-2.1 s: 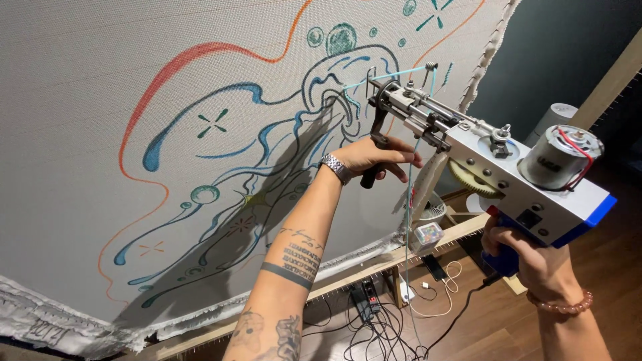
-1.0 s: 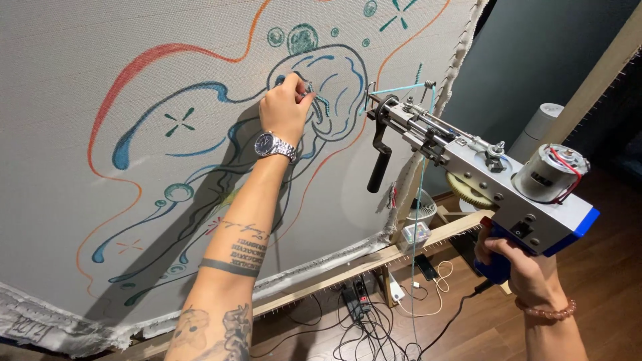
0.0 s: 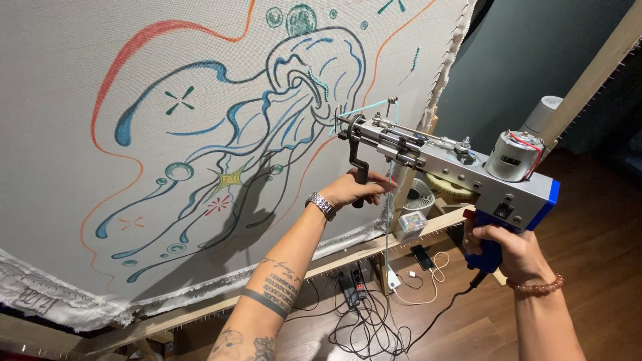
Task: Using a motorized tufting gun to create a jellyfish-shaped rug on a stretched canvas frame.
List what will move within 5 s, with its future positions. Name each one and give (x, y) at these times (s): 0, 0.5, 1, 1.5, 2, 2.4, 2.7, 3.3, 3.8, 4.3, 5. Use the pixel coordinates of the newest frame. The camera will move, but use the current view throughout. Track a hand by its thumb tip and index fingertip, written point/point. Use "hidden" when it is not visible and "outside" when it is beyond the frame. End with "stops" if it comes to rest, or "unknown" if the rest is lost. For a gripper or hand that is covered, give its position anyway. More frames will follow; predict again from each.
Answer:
silver and blue tufting gun: (456, 172) (466, 181) (463, 175) (446, 156) (442, 156) (440, 155) (435, 149) (405, 155) (404, 152) (409, 151) (386, 162)
left hand: (381, 190)/(391, 185) (398, 201)/(393, 201) (392, 198)/(387, 197) (393, 156)/(391, 158) (389, 155)/(386, 157) (388, 154)/(384, 156) (385, 150)/(381, 153) (367, 143)/(366, 139) (367, 141)/(365, 137) (365, 140)/(364, 137) (349, 139)/(350, 138)
right hand: (479, 233)/(476, 226) (493, 244)/(489, 237) (488, 237)/(485, 228) (459, 210)/(453, 195) (453, 209)/(448, 195) (452, 210)/(446, 196) (446, 203)/(442, 191) (406, 195)/(414, 201) (402, 193)/(401, 205) (404, 190)/(404, 205) (395, 210)/(404, 197)

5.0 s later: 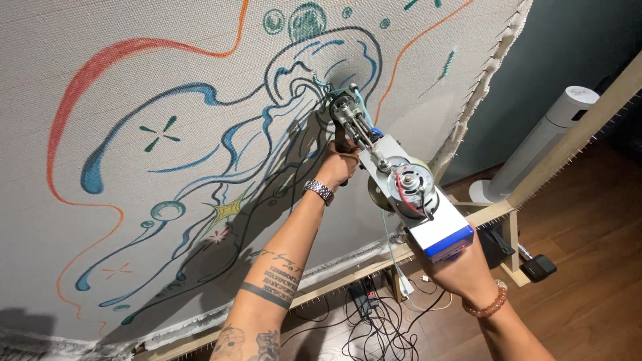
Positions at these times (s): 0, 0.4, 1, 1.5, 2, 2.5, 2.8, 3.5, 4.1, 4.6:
silver and blue tufting gun: (403, 178) (424, 174) (426, 172) (431, 167) (431, 160) (422, 155) (424, 154) (419, 158) stops
left hand: (358, 148)/(359, 147) (369, 148)/(369, 148) (372, 143)/(372, 143) (374, 144)/(373, 141) (373, 137)/(374, 137) (368, 138)/(368, 136) (366, 137)/(368, 137) (362, 142)/(361, 137) (363, 141)/(363, 133) (360, 137)/(357, 139)
right hand: (419, 242)/(428, 225) (423, 233)/(420, 231) (430, 235)/(432, 251) (431, 227)/(437, 244) (448, 219)/(449, 205) (454, 214)/(465, 212) (456, 217)/(469, 214) (466, 215)/(450, 172) (471, 210)/(467, 188) (462, 210)/(449, 177)

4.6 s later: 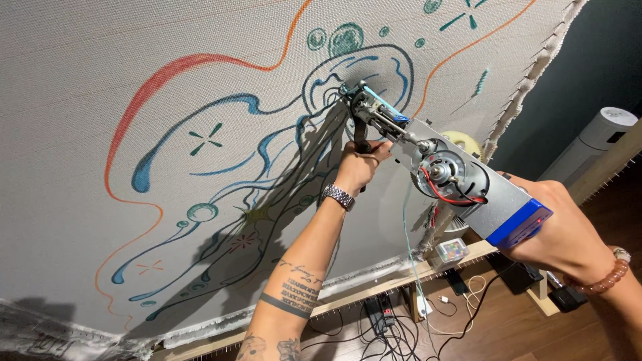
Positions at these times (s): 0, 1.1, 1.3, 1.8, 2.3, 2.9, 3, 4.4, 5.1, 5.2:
silver and blue tufting gun: (446, 172) (461, 173) (470, 178) (533, 194) (576, 207) (548, 222) (494, 223) (347, 257) (368, 249) (379, 244)
left hand: (387, 149)/(384, 151) (383, 150)/(373, 161) (380, 154)/(382, 157) (423, 190)/(444, 174) (458, 196)/(467, 191) (438, 220)/(450, 206) (403, 221)/(415, 217) (305, 242)/(309, 242) (314, 241)/(320, 237) (320, 235)/(328, 234)
right hand: (494, 230)/(482, 196) (473, 246)/(476, 222) (477, 247)/(479, 224) (559, 269)/(546, 255) (595, 286)/(577, 240) (581, 301)/(556, 262) (539, 292)/(517, 260) (369, 158)/(376, 122) (388, 174)/(387, 152) (413, 183)/(390, 189)

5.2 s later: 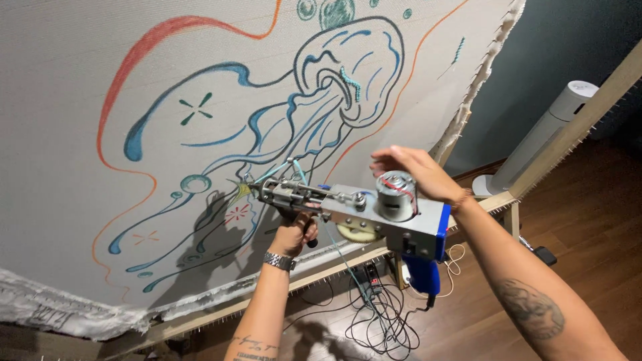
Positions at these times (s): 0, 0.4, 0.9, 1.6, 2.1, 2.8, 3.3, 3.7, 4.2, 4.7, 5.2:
silver and blue tufting gun: (366, 214) (423, 185) (470, 189) (478, 199) (455, 205) (468, 214) (480, 217) (486, 217) (495, 222) (496, 224) (499, 225)
left hand: (309, 209)/(317, 207) (350, 209)/(361, 199) (390, 220)/(400, 220) (402, 214)/(408, 208) (394, 206)/(394, 207) (401, 216)/(400, 213) (404, 222)/(406, 217) (403, 230)/(410, 232) (411, 237)/(418, 236) (417, 236)/(425, 227) (415, 245)/(418, 250)
right hand: (394, 147)/(373, 155) (465, 231)/(447, 214) (502, 222)/(495, 218) (544, 226)/(499, 212) (488, 241)/(494, 242) (501, 252)/(505, 258) (518, 254)/(509, 257) (523, 253)/(503, 231) (530, 261)/(511, 232) (540, 266)/(512, 235) (540, 265)/(514, 236)

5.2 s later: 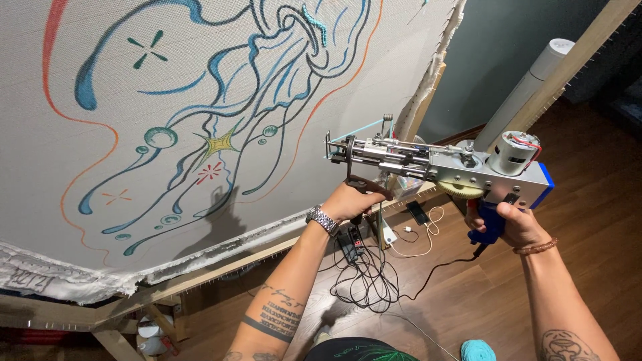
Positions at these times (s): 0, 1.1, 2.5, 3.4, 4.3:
silver and blue tufting gun: (463, 173) (463, 173) (466, 179) (439, 168) (440, 153)
left hand: (383, 197)/(386, 202) (393, 191)/(393, 191) (378, 199)/(379, 205) (376, 184)/(366, 178) (384, 150)/(374, 147)
right hand: (499, 209)/(478, 185) (506, 211)/(478, 186) (508, 219)/(480, 188) (476, 206)/(466, 204) (458, 202)/(462, 201)

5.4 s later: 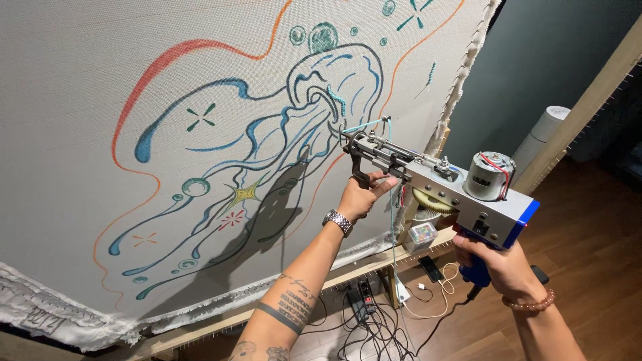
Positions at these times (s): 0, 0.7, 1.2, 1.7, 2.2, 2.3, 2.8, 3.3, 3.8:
silver and blue tufting gun: (445, 190) (445, 194) (441, 195) (439, 195) (438, 198) (436, 199) (433, 207) (424, 214) (416, 220)
left hand: (393, 183)/(388, 180) (392, 191)/(389, 193) (391, 194)/(387, 196) (390, 194)/(387, 197) (388, 199)/(386, 203) (388, 201)/(385, 205) (384, 206)/(383, 209) (381, 214)/(381, 211) (373, 221)/(373, 220)
right hand: (460, 243)/(460, 237) (459, 247)/(460, 240) (455, 249)/(458, 240) (454, 248)/(455, 237) (454, 250)/(456, 240) (454, 252)/(456, 245) (450, 257)/(450, 249) (442, 263)/(446, 255) (436, 269)/(436, 260)

